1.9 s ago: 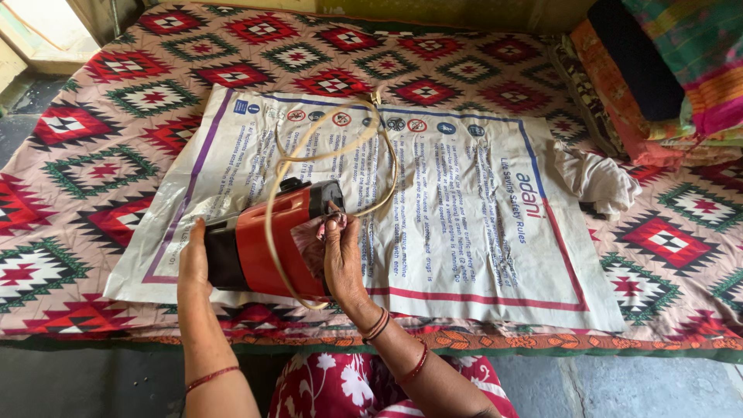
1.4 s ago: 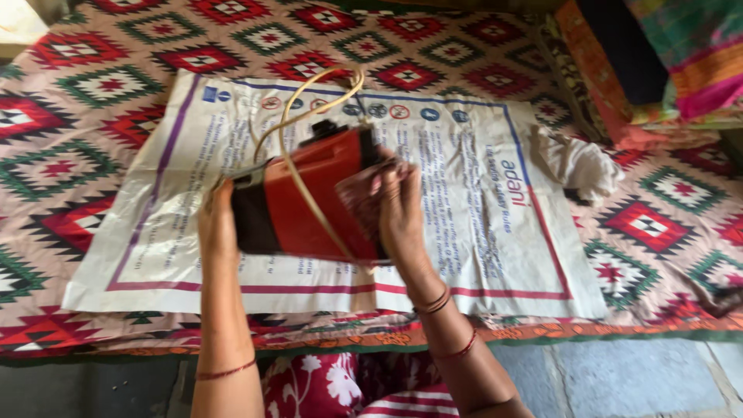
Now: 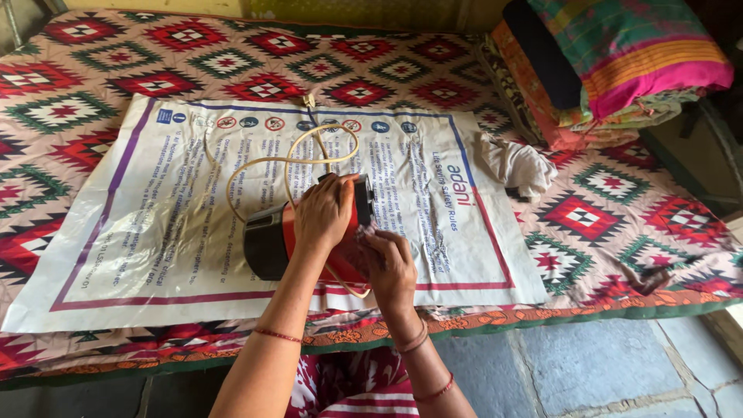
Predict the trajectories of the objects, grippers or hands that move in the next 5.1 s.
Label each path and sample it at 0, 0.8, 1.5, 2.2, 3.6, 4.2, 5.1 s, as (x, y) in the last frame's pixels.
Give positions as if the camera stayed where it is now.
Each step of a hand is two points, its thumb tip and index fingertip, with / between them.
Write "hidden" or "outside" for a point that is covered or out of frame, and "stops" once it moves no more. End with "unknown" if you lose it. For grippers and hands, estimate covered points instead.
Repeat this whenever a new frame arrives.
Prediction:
red and black mixer base with cord: (309, 235) (308, 239) (313, 237) (312, 234) (308, 254) stops
small maroon wiping cloth: (362, 247) (365, 237) (365, 213) (375, 284) (363, 246) (360, 199) (371, 221)
left hand: (348, 181)/(354, 176) (346, 191)/(356, 183) (344, 184)/(354, 178) (345, 174)/(352, 179) (349, 215)/(355, 205) (347, 210)/(345, 185) (351, 204)/(343, 186)
right hand: (365, 246)/(371, 236) (365, 236)/(375, 236) (365, 202)/(373, 196) (376, 272)/(383, 268) (363, 228)/(367, 222) (364, 187)/(368, 185) (364, 200)/(370, 193)

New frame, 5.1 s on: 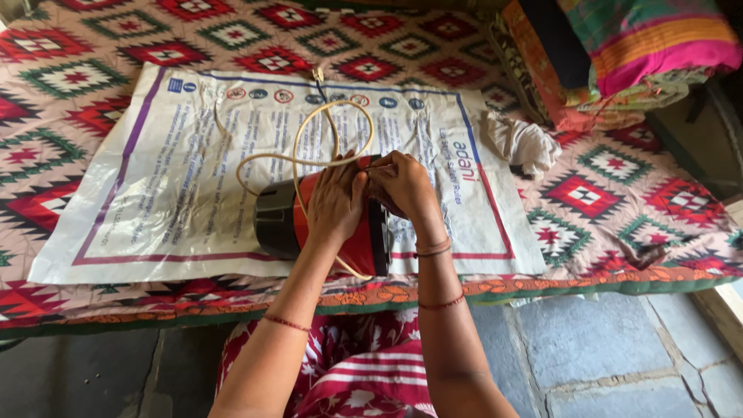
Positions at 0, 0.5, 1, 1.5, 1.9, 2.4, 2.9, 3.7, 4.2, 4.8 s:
small maroon wiping cloth: (381, 192) (384, 220) (382, 258) (370, 204) (370, 173) (373, 187) (379, 158) (377, 201) (374, 166) (391, 179)
right hand: (375, 170)/(381, 165) (374, 218)/(386, 209) (373, 254)/(390, 246) (371, 194)/(374, 188) (378, 167)/(380, 165) (378, 182)/(373, 180) (379, 146)/(381, 150) (377, 199)/(375, 197) (377, 160)/(373, 159) (382, 155)/(376, 155)

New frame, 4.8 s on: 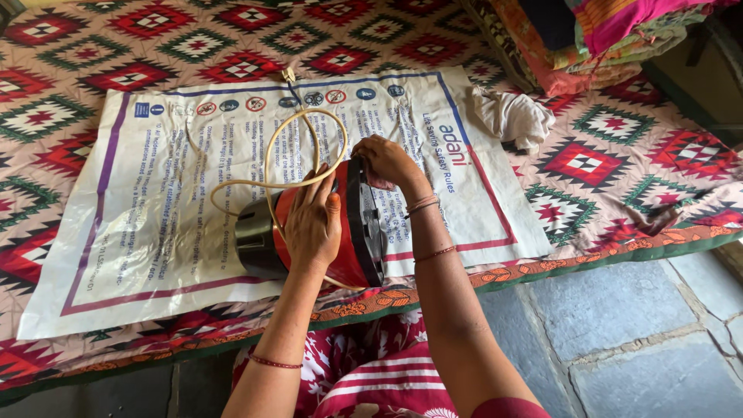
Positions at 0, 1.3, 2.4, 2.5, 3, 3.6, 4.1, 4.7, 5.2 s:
small maroon wiping cloth: (375, 175) (359, 213) (369, 191) (364, 169) (356, 172) (350, 209) (372, 260) (349, 197) (348, 223)
right hand: (362, 152)/(356, 153) (367, 216)/(351, 206) (383, 193)/(380, 160) (370, 165)/(365, 140) (365, 177)/(346, 169) (364, 232)/(346, 226) (384, 266)/(363, 259) (351, 196)/(349, 192) (353, 226)/(344, 222)

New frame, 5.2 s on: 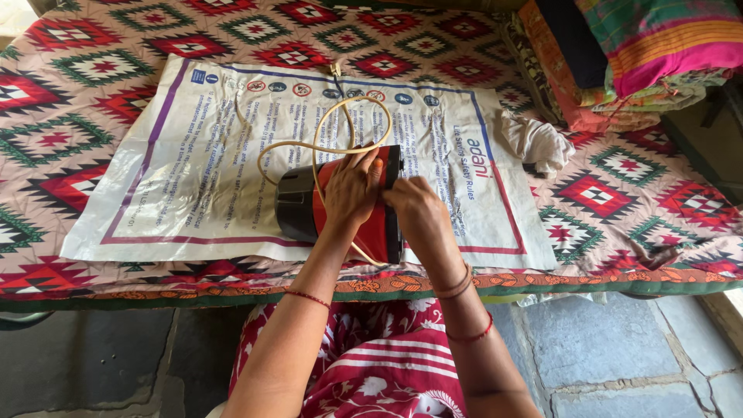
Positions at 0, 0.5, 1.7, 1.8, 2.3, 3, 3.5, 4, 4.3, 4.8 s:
red and black mixer base with cord: (340, 206) (341, 206) (344, 202) (343, 201) (347, 203) (346, 201) (342, 184) stops
small maroon wiping cloth: (389, 197) (416, 238) (409, 237) (410, 236) (413, 237) (391, 219) (396, 210) (405, 234) (417, 219) (407, 240)
left hand: (379, 160)/(373, 144) (383, 160)/(384, 151) (398, 223)/(385, 173) (396, 229)/(379, 173) (384, 215)/(366, 161) (400, 168)/(398, 157) (398, 129)/(393, 134) (391, 122)/(390, 130) stops
right hand: (393, 201)/(385, 195) (417, 234)/(408, 234) (391, 250)/(396, 217) (391, 250)/(397, 217) (393, 253)/(401, 215) (393, 230)/(392, 217) (394, 217)/(392, 204) (403, 242)/(398, 230) (418, 220)/(418, 209) (403, 241)/(402, 232)

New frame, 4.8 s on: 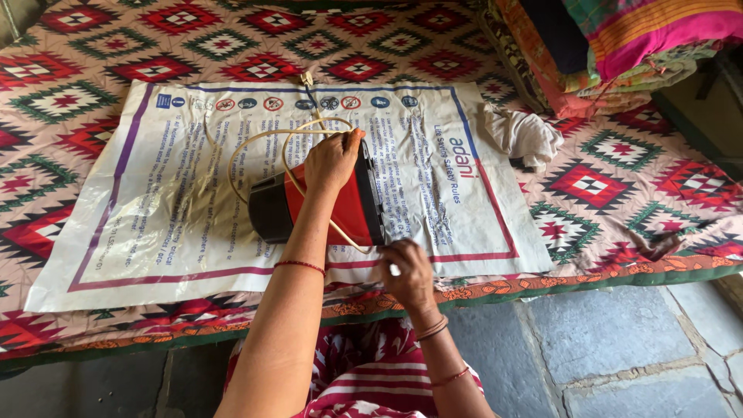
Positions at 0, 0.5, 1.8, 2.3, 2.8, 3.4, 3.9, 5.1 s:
red and black mixer base with cord: (317, 200) (315, 201) (319, 219) (321, 225) (322, 225) stops
small maroon wiping cloth: (389, 255) (389, 249) (387, 230) (383, 235) (380, 224) (395, 221) (378, 198) (376, 169)
left hand: (358, 130)/(360, 138) (356, 131)/(359, 139) (362, 175)/(369, 168) (362, 193)/(369, 182) (363, 195)/(369, 184) (360, 196)/(366, 184) stops
right hand: (385, 256)/(383, 248) (385, 251)/(379, 242) (385, 231)/(382, 216) (384, 243)/(380, 231) (383, 228)/(379, 211) (392, 224)/(389, 211) (376, 202)/(373, 190) (378, 162)/(379, 155)

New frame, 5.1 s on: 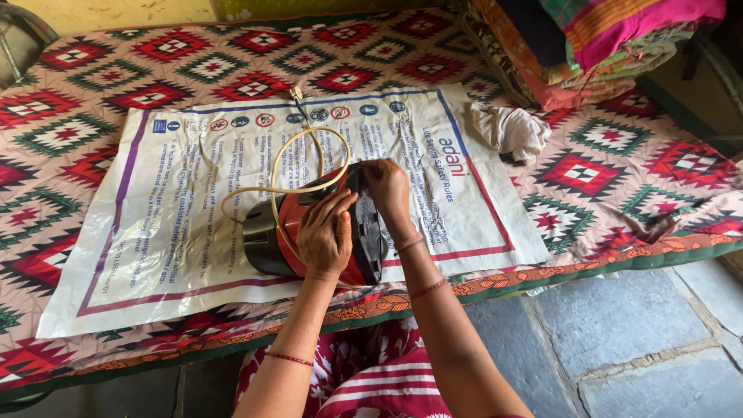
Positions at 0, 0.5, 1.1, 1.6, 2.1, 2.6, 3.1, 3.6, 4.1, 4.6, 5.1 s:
small maroon wiping cloth: (366, 176) (371, 211) (371, 213) (372, 213) (374, 209) (354, 208) (356, 167) (372, 180) (378, 208) (342, 183) (364, 171)
left hand: (346, 209)/(352, 195) (344, 208)/(352, 195) (344, 208)/(353, 195) (344, 210)/(352, 196) (344, 211)/(352, 196) (340, 219)/(316, 185) (340, 218)/(317, 187) (338, 219)/(316, 189) (339, 222)/(317, 191) (339, 221)/(321, 192) (336, 219)/(324, 191)
right hand: (366, 169)/(367, 162) (368, 204)/(368, 208) (367, 224)/(361, 202) (368, 215)/(367, 199) (368, 212)/(365, 196) (371, 216)/(358, 204) (362, 169)/(351, 163) (371, 179)/(365, 172) (376, 206)/(373, 204) (363, 182)/(349, 180) (369, 171)/(357, 167)

